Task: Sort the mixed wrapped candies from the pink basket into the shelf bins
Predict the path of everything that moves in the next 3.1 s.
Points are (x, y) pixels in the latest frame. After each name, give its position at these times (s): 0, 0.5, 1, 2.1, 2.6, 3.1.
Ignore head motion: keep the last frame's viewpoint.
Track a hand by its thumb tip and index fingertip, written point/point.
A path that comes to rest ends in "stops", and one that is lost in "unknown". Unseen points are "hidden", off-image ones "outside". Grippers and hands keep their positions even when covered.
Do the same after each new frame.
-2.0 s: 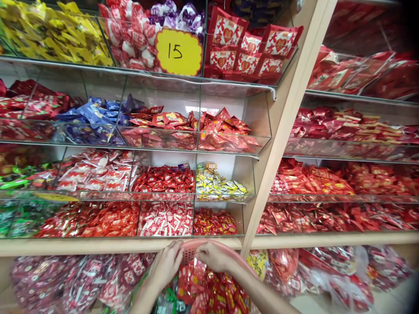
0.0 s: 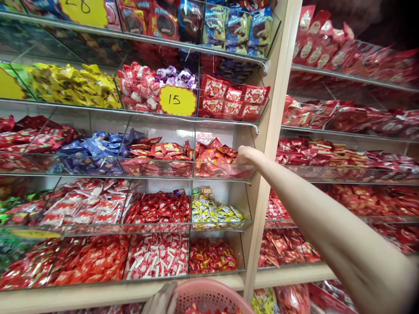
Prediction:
pink plastic basket of candies: (208, 305) (208, 304) (211, 308) outside outside outside
right hand: (234, 167)/(238, 160) (237, 163)/(242, 157) (240, 155)/(243, 149) unknown

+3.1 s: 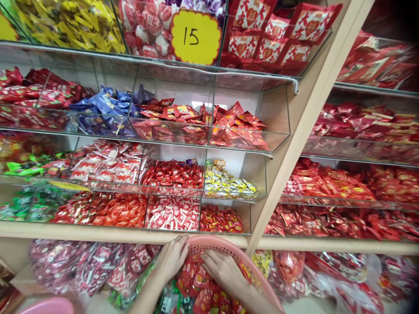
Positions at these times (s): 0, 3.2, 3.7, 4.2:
pink plastic basket of candies: (206, 281) hidden hidden (215, 253)
red candy packet with orange spots: hidden (259, 102) (239, 187) (230, 204)
right hand: (205, 265)/(201, 259) (249, 103)/(264, 86) (238, 194)/(231, 168) (233, 212)/(223, 190)

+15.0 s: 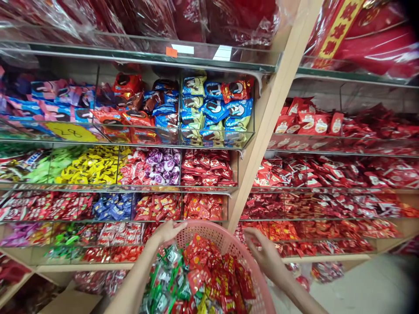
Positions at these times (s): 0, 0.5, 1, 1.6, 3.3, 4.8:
pink plastic basket of candies: (203, 275) (204, 265) (206, 268) (203, 271) (203, 268) (203, 272)
left hand: (187, 224)/(175, 236) (193, 221)/(181, 231) stops

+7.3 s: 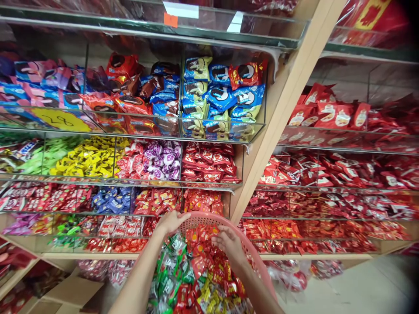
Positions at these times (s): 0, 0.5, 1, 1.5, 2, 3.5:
right hand: (218, 230)/(219, 228) (212, 223)/(211, 223) (214, 208)/(210, 207) (204, 208)/(201, 208) (212, 198)/(212, 201) (226, 239)/(224, 237)

